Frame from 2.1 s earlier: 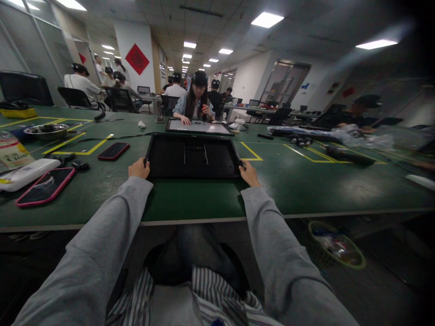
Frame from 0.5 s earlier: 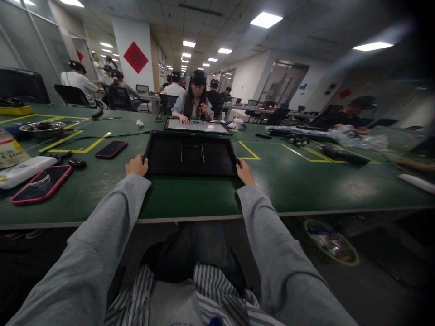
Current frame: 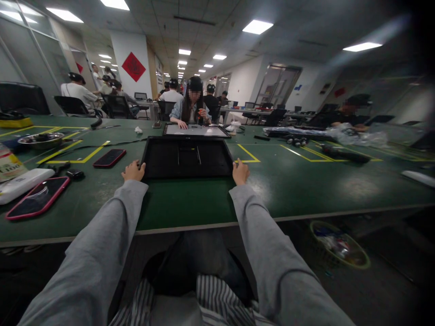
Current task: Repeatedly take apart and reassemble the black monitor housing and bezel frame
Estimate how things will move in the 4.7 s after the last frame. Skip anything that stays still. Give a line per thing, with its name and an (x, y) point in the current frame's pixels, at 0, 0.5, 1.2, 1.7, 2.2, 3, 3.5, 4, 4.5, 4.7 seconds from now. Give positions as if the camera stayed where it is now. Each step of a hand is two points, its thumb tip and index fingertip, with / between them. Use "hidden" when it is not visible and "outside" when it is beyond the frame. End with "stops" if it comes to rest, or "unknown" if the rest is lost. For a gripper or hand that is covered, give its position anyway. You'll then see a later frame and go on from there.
left hand: (144, 163)/(138, 161) (188, 169)/(187, 162) (187, 169)/(187, 163) (145, 165)/(138, 163) (143, 167)/(139, 164) (187, 171)/(185, 164) (187, 170)/(185, 165) unknown
right hand: (236, 162)/(237, 158) (189, 165)/(193, 153) (191, 167)/(195, 160) (232, 169)/(239, 163) (236, 169)/(235, 164) (193, 169)/(196, 161) (192, 168)/(194, 163) (192, 168)/(194, 162) (194, 166)/(194, 161) (200, 164)/(200, 161)

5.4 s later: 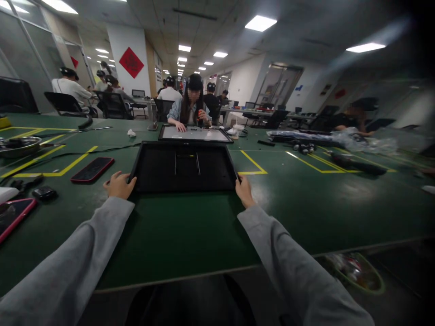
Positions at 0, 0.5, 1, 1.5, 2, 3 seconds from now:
black monitor rear housing: (186, 168) (188, 170) (188, 170) (206, 168) stops
black monitor bezel frame: (186, 166) (188, 168) (188, 168) (206, 167) (204, 164) (205, 168)
left hand: (136, 177)/(132, 177) (137, 178)/(131, 176) (138, 179)/(134, 176) (158, 179)/(158, 176) (157, 180)/(158, 175) (160, 182)/(157, 176)
right hand: (237, 180)/(237, 176) (238, 180)/(238, 176) (239, 178)/(240, 172) (210, 192)/(209, 181) (214, 189)/(214, 185) (209, 195)/(208, 186)

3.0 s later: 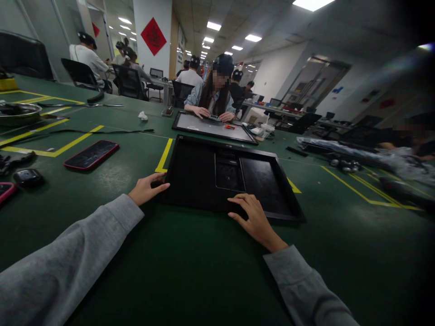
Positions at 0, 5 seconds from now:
black monitor rear housing: (228, 178) (207, 171)
black monitor bezel frame: (228, 177) (207, 170)
right hand: (229, 213)/(228, 200) (236, 207)/(236, 193)

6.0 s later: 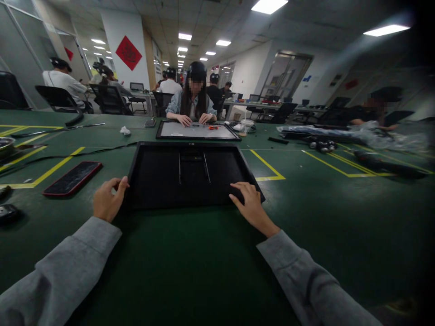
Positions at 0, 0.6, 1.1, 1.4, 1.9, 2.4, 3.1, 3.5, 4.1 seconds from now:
black monitor rear housing: (193, 176) (192, 175) (257, 189) (265, 190) (308, 181) (320, 178) (252, 183) (208, 185) (197, 187)
black monitor bezel frame: (193, 174) (192, 173) (257, 187) (264, 187) (308, 179) (319, 176) (252, 180) (208, 183) (201, 162)
left hand: (130, 180)/(128, 184) (135, 188)/(132, 179) (193, 188)/(197, 187) (179, 188)/(184, 189) (139, 184)/(147, 185) (142, 184)/(148, 187) (155, 190)/(159, 190) (151, 190)/(146, 177) (125, 174)/(119, 163)
right hand: (233, 195)/(231, 185) (247, 188)/(254, 175) (200, 205)/(204, 185) (204, 201)/(203, 182) (265, 190)/(270, 180) (276, 186)/(279, 178) (193, 203)/(200, 187) (178, 212)/(180, 188) (278, 177)/(288, 166)

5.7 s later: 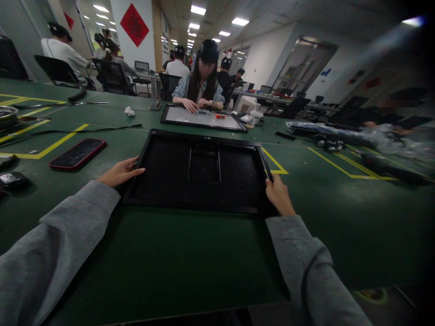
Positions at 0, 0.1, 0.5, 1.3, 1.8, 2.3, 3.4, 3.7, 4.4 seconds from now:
black monitor rear housing: (202, 172) (202, 172) (202, 172) (202, 172) (197, 169) (198, 171) (198, 170) (207, 170) (268, 174)
black monitor bezel frame: (202, 171) (202, 171) (203, 171) (198, 170) (196, 168) (198, 169) (198, 168) (208, 168) (269, 172)
right hand: (268, 180)/(269, 173) (269, 180)/(270, 173) (270, 179)/(271, 174) (266, 179)/(267, 170) (260, 177)/(262, 168) (261, 181)/(262, 167) (261, 180)/(263, 168) (250, 170)/(249, 157) (220, 188)/(221, 166)

